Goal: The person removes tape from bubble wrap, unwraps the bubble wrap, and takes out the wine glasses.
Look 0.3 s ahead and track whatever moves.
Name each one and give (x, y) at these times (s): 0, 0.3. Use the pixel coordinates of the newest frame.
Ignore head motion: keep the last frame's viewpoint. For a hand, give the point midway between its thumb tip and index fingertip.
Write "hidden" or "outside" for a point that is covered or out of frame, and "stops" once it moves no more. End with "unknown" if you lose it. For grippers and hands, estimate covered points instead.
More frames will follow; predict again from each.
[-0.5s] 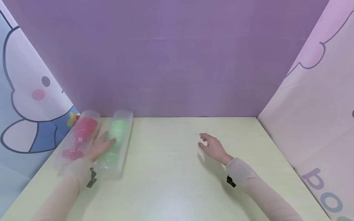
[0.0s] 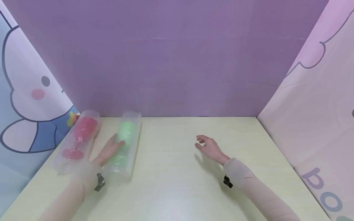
green plastic wine glass: (124, 142) (132, 144)
clear bubble wrap sheet: (124, 145) (133, 149)
left hand: (118, 137) (126, 139)

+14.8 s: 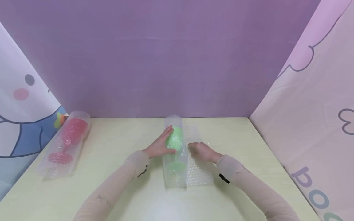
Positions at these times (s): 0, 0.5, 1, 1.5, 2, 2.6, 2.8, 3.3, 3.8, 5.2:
clear bubble wrap sheet: (184, 153) (183, 152) (181, 150) (179, 150) (181, 150) (180, 150) (179, 150) (177, 151) (172, 152) (165, 152)

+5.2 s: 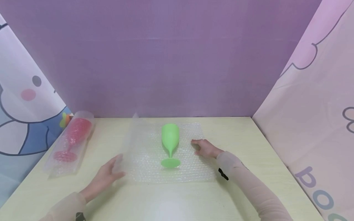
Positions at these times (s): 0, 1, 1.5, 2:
left hand: (121, 163) (114, 161) (142, 147) (140, 151)

